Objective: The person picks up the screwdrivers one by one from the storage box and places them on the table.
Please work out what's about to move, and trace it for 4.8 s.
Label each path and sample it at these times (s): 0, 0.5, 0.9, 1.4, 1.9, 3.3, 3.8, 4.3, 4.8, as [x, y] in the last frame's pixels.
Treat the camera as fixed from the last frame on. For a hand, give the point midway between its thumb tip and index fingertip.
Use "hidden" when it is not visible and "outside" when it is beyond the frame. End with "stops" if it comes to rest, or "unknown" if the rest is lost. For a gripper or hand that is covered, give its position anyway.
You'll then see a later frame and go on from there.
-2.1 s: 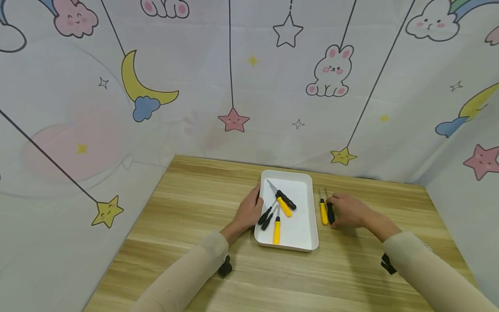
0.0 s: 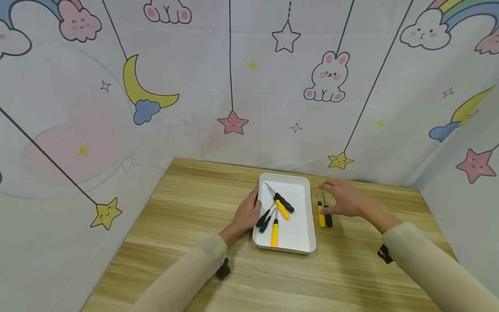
right hand: [314, 198] [309, 198] [303, 197] [295, 198] [289, 198] [276, 202] stops

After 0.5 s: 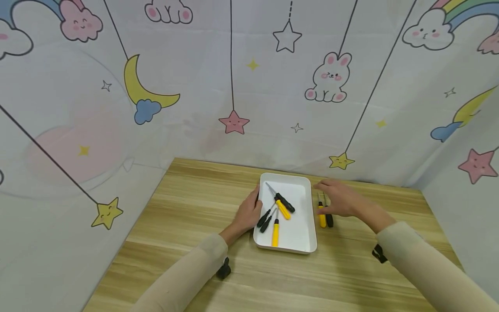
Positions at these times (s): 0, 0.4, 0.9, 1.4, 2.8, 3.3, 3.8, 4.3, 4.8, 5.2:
right hand: [310, 198] [304, 198] [296, 198] [289, 198] [277, 202] stops

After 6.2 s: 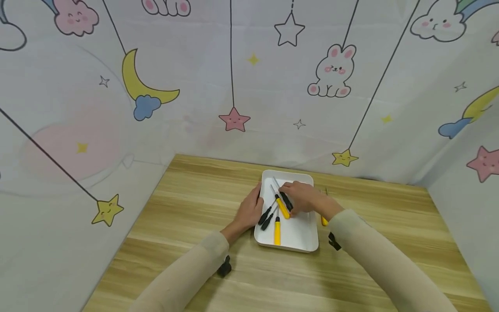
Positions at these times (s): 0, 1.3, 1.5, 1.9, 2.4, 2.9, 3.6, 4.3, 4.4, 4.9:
black-handled screwdriver: [285, 198] [293, 197] [294, 197] [299, 194] [304, 194] [310, 195] [318, 196] [324, 197] [325, 197] [331, 200]
right hand: [279, 202] [286, 202] [288, 202] [292, 199] [298, 199] [303, 199] [311, 201] [316, 202] [317, 203] [322, 205]

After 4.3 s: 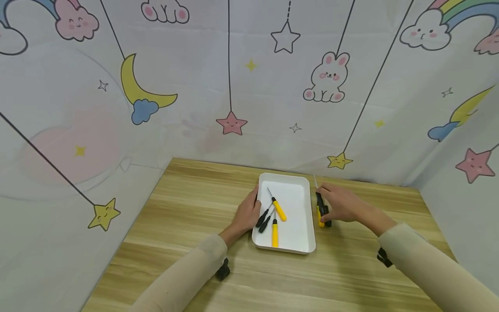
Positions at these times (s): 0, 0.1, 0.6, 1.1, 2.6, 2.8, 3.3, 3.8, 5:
black-handled screwdriver: [320, 199] [320, 199] [325, 201] [329, 205] [334, 208] stops
right hand: [312, 204] [313, 205] [318, 207] [322, 208] [325, 213] stops

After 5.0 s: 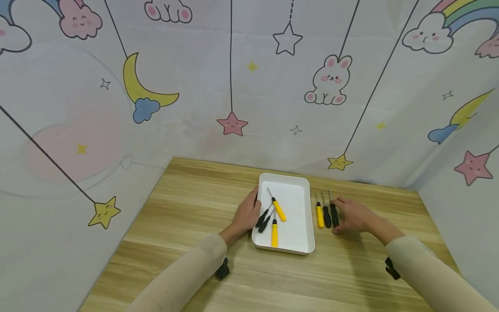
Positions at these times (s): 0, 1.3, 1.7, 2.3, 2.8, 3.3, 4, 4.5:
black-handled screwdriver: [334, 211] [334, 224] stops
right hand: [325, 215] [322, 203] [319, 201] [312, 200] [305, 201] [299, 203] [291, 205] [284, 205]

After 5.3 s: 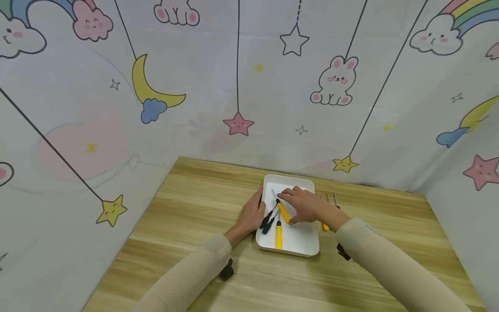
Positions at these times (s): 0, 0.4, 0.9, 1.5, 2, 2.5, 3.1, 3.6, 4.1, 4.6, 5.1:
yellow-handled screwdriver: [281, 207] [281, 207] [281, 208] [281, 207] [281, 207] [281, 207] [285, 206] [290, 205] [294, 202] [300, 200] [306, 199]
right hand: [278, 208] [277, 209] [276, 210] [275, 210] [275, 210] [275, 210] [279, 209] [284, 208] [288, 204] [293, 203] [299, 201]

